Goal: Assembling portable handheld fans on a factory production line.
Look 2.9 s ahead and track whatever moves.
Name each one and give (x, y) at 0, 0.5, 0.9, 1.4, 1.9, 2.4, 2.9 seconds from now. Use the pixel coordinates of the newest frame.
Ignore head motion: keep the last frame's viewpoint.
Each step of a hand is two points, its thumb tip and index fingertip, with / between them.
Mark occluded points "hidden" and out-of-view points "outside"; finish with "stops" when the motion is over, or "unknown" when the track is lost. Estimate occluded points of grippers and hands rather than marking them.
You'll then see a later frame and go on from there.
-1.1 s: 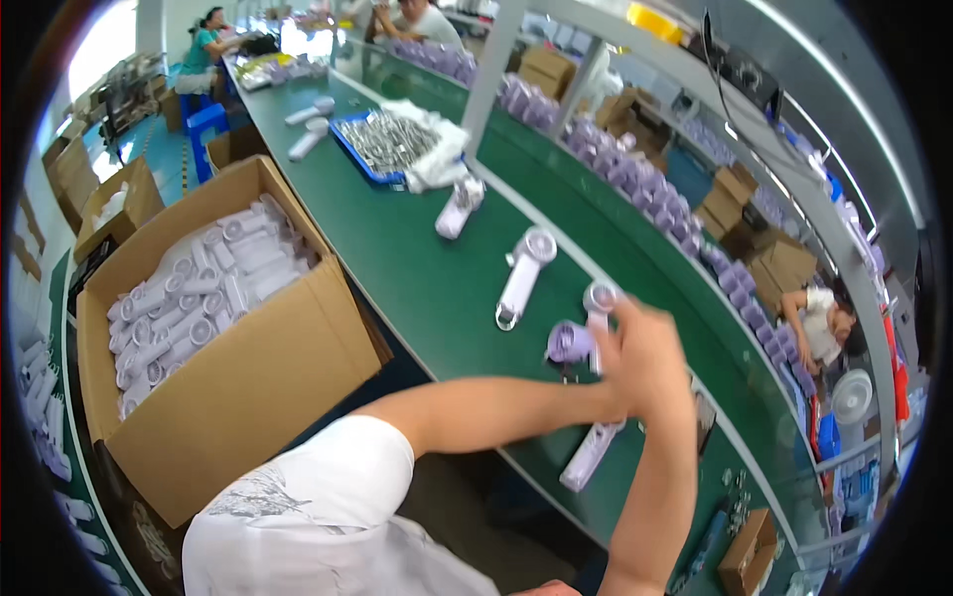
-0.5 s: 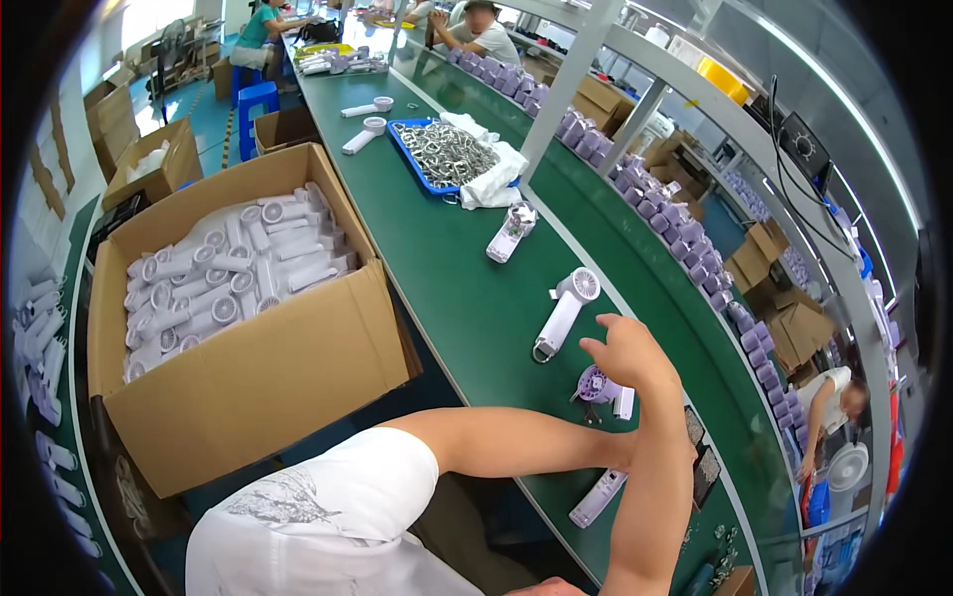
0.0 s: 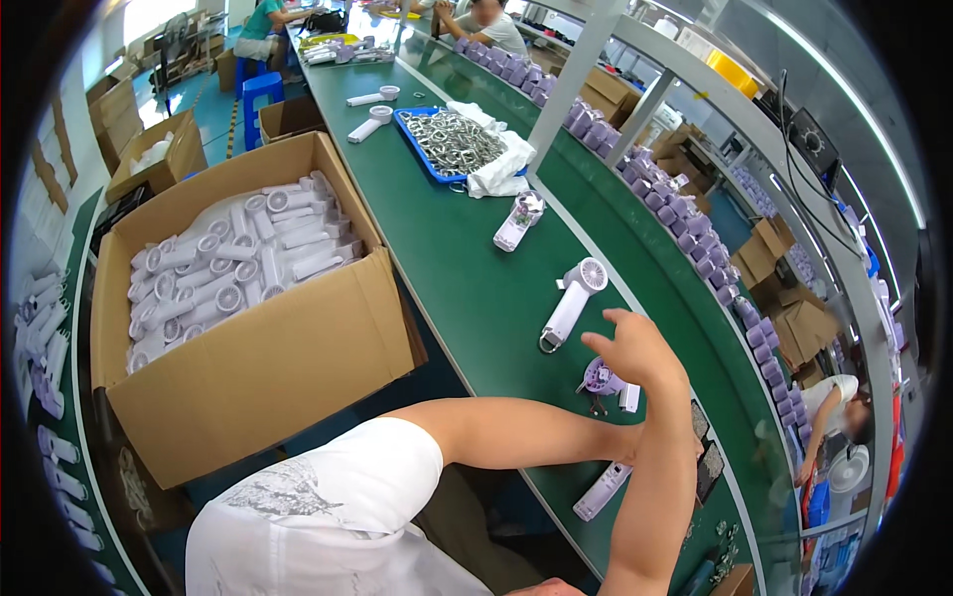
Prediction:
small green circuit board: hidden hidden hidden (675, 451) (664, 415) (676, 435) (688, 448)
left hand: (696, 450)/(696, 449) (703, 446)/(696, 450) (701, 455)/(699, 458) (679, 440)/(686, 444) (671, 405)/(680, 411) (677, 423)/(687, 431) (692, 436)/(700, 437)
right hand: (586, 340)/(609, 315) (559, 342)/(585, 335) (307, 492)/(297, 444) (218, 559)/(212, 530) (429, 561)/(440, 553) unknown

